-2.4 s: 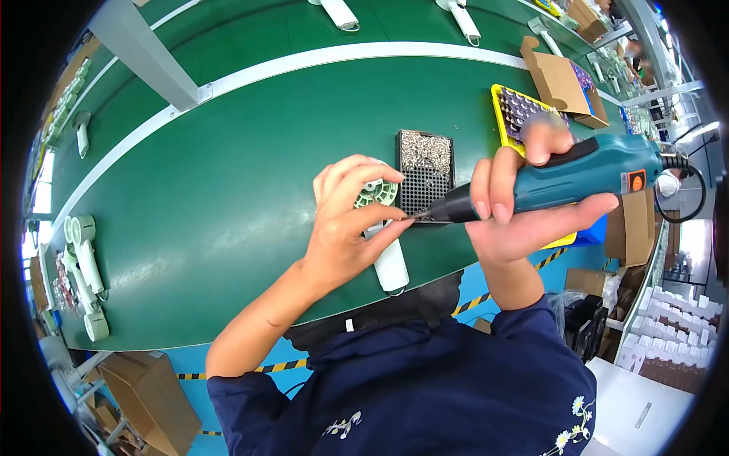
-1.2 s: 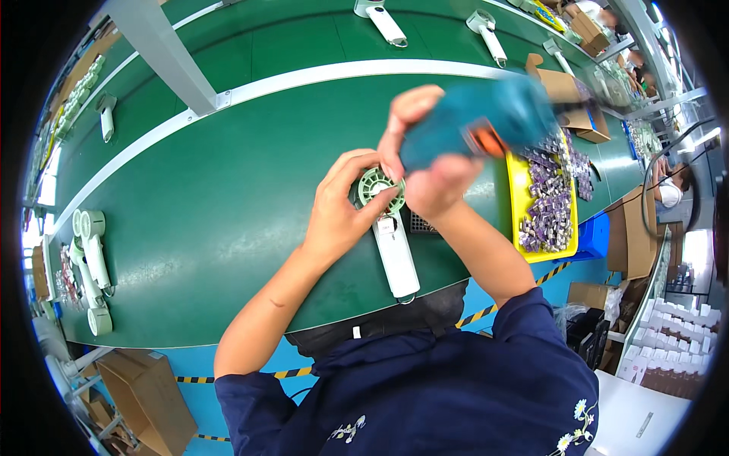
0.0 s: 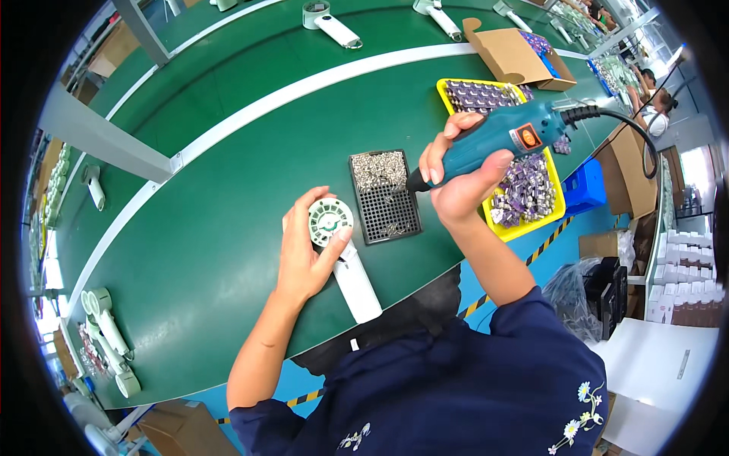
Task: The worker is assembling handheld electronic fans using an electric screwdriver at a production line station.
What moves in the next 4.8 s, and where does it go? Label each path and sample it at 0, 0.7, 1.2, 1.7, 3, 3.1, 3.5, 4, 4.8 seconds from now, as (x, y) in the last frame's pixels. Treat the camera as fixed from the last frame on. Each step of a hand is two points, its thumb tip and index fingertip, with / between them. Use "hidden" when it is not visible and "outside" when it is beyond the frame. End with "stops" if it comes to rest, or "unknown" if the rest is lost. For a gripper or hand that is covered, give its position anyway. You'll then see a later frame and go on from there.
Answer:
teal electric screwdriver: (487, 140) (496, 142) (474, 161) (478, 158) (316, 221) (311, 215) (286, 214) (510, 170) (511, 172)
white and mint handheld fan: (345, 258) (346, 260) (348, 265) (348, 265) (342, 262) (337, 266) (368, 282) (305, 259) (307, 247)
left hand: (348, 232)/(324, 192) (341, 233)/(332, 216) (356, 248)/(350, 242) (358, 252)/(352, 248) (333, 255)/(322, 213) (325, 262)/(316, 221) (362, 306)/(387, 286) (281, 235)/(242, 179) (281, 228)/(265, 192)
right hand: (519, 159)/(459, 117) (549, 156)/(474, 109) (558, 168)/(460, 118) (549, 151)/(463, 119) (303, 278)/(276, 222) (297, 277)/(275, 219) (280, 290)/(265, 220) (537, 193)/(477, 150) (552, 171)/(508, 147)

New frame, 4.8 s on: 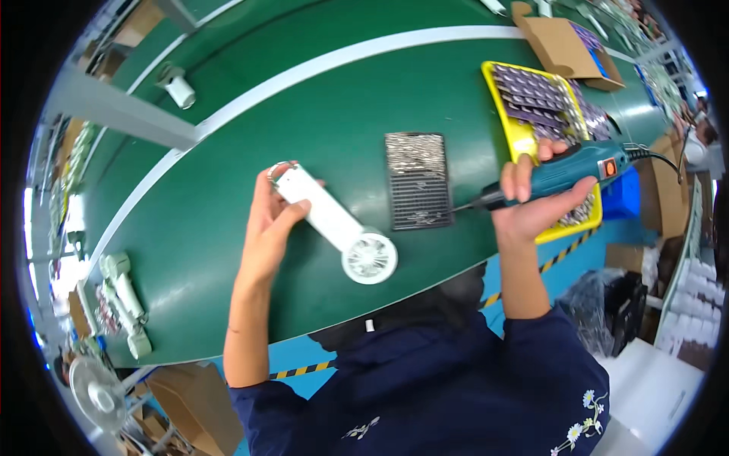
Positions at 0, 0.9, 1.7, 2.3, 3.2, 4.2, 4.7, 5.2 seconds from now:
teal electric screwdriver: (556, 176) (549, 195) (522, 194) (372, 114) (280, 149) (511, 133) (514, 140) (518, 132)
white and mint handheld fan: (334, 223) (365, 235) (365, 235) (365, 236) (372, 252) (213, 57) (194, 61) (194, 61)
white and mint handheld fan: (123, 286) (123, 286) (123, 286) (123, 286) (123, 286) (123, 286) (123, 286) (131, 272)
white and mint handheld fan: hidden hidden hidden hidden hidden hidden (107, 310) (112, 275)
white and mint handheld fan: hidden hidden hidden hidden hidden hidden (108, 326) (110, 299)
left hand: (309, 203)/(295, 163) (392, 258)/(386, 250) (381, 254)/(381, 246) (351, 201)/(340, 181) (347, 248)/(384, 235) (222, 62)/(203, 63) (207, 214)/(185, 204) (149, 287)/(127, 289)
right hand: (598, 183)/(557, 149) (638, 228)/(553, 147) (607, 227)/(503, 148) (352, 185)/(319, 105) (270, 199)/(269, 154) (535, 135)/(492, 119) (545, 119)/(513, 109) (550, 117)/(523, 104)

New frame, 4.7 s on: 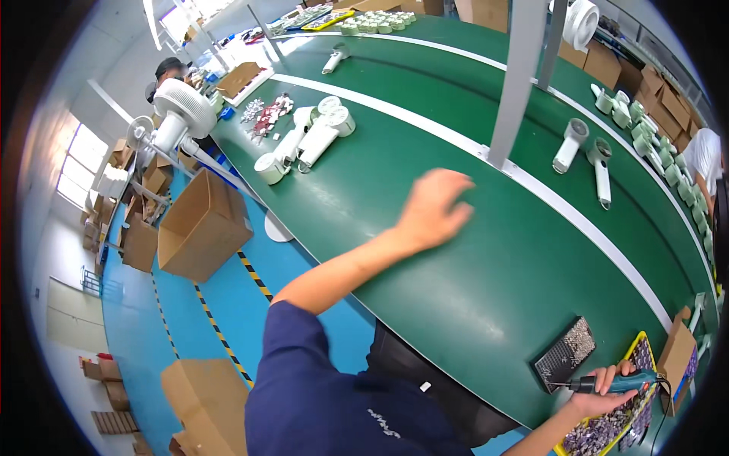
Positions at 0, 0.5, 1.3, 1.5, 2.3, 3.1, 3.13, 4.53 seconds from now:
teal electric screwdriver: (613, 383) (617, 382) (608, 378) (609, 391) (620, 405) (625, 386) (624, 386) (636, 366)
white and mint handheld fan: (323, 137) (335, 131) (456, 208) (484, 219) (511, 341) (516, 347) stops
white and mint handheld fan: (317, 123) (330, 112) (456, 181) (492, 190) (476, 196) stops
white and mint handheld fan: (298, 128) (309, 117) (427, 167) (460, 178) (442, 182) stops
white and mint handheld fan: (281, 154) (285, 144) (373, 190) (407, 195) stops
left hand: (466, 210)/(467, 186) (333, 157)/(312, 129) (430, 234)/(416, 181) (460, 244)/(466, 196) (493, 349)/(511, 352) (538, 352)/(546, 346) (539, 352)/(547, 346) (541, 346)/(549, 338)
right hand: (634, 388)/(630, 368) (636, 389)/(634, 370) (633, 388)/(628, 367) (632, 404)/(632, 378) (623, 445)/(643, 391) (639, 425)/(650, 369) (638, 426)/(650, 369) (649, 397)/(651, 341)

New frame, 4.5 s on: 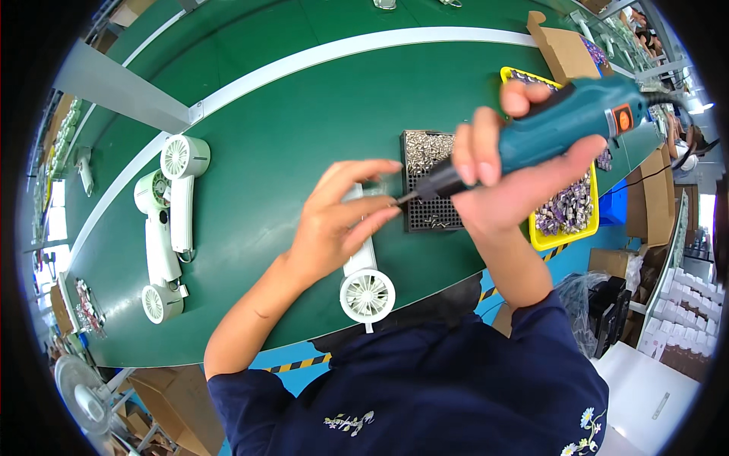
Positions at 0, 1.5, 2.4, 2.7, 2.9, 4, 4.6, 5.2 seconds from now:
teal electric screwdriver: (538, 135) (447, 49) (565, 128) (536, 146) (536, 152) (383, 128) (447, 120) (559, 168)
white and mint handheld fan: (361, 253) (354, 244) (331, 229) (332, 245) (332, 245) (332, 241) (346, 245) (361, 250)
left hand: (390, 218)/(385, 205) (369, 212)/(307, 159) (328, 277)/(353, 245) (349, 274)/(333, 237) (368, 248)/(360, 238) (351, 206)/(341, 190) (358, 205)/(345, 171) (375, 222)/(372, 196)
right hand: (604, 154)/(526, 86) (488, 61)/(392, 44) (630, 144)/(555, 75) (611, 157)/(531, 99) (607, 160)/(527, 105) (348, 221)/(319, 133) (464, 178)/(377, 114) (612, 208)/(532, 124)

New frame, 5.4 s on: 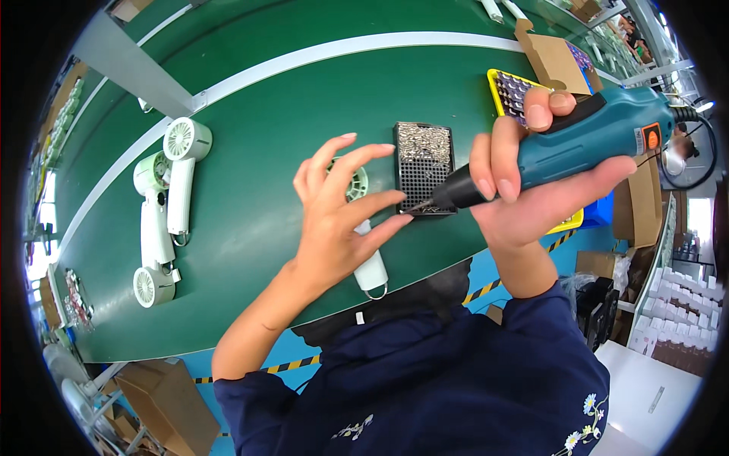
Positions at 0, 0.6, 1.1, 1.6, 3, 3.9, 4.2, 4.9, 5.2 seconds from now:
teal electric screwdriver: (564, 146) (471, 95) (430, 72) (481, 77) (358, 65) (551, 140) (532, 128) (544, 139) (489, 165)
left hand: (394, 222)/(394, 203) (353, 180)/(339, 154) (350, 177)/(336, 157) (349, 175)/(334, 154) (375, 198)/(353, 159) (368, 198)/(350, 164) (361, 198)/(347, 161) (386, 234)/(381, 224) (355, 221)/(340, 204)
right hand: (632, 181)/(557, 101) (505, 200)/(359, 67) (476, 153)/(349, 59) (578, 153)/(396, 33) (339, 124)/(306, 90) (583, 163)/(526, 109) (562, 152)/(504, 103) (609, 183)/(504, 120) (518, 264)/(378, 124)

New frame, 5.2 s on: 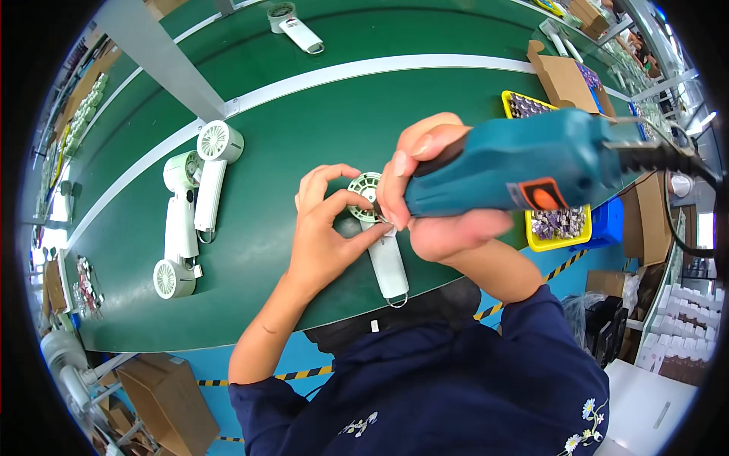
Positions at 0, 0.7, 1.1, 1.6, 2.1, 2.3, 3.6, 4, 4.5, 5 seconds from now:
teal electric screwdriver: (501, 169) (394, 157) (328, 163) (571, 152) (547, 225) (538, 217) (576, 202) (567, 205) (561, 218) (552, 219)
white and mint handheld fan: (380, 238) (386, 239) (398, 248) (358, 182) (307, 27) (307, 27) (307, 27) (307, 27) (307, 27) hidden
white and mint handheld fan: (212, 177) (212, 177) (212, 177) (212, 177) (212, 177) (225, 165) (381, 196) stops
left hand: (378, 227)/(365, 210) (378, 222)/(369, 200) (368, 243)/(340, 203) (360, 218)/(327, 187) (298, 87)/(272, 71) (253, 150)/(221, 115) (438, 245)/(436, 229) (430, 268)/(431, 261) (419, 273)/(422, 263) (420, 278)/(424, 268)
right hand: (526, 248)/(410, 134) (345, 224)/(335, 174) (323, 225)/(310, 166) (596, 183)/(544, 124) (568, 229)/(542, 205) (562, 218)/(537, 196) (627, 232)/(591, 167) (619, 231)/(558, 186) (608, 241)/(551, 197) (603, 244)/(541, 201)

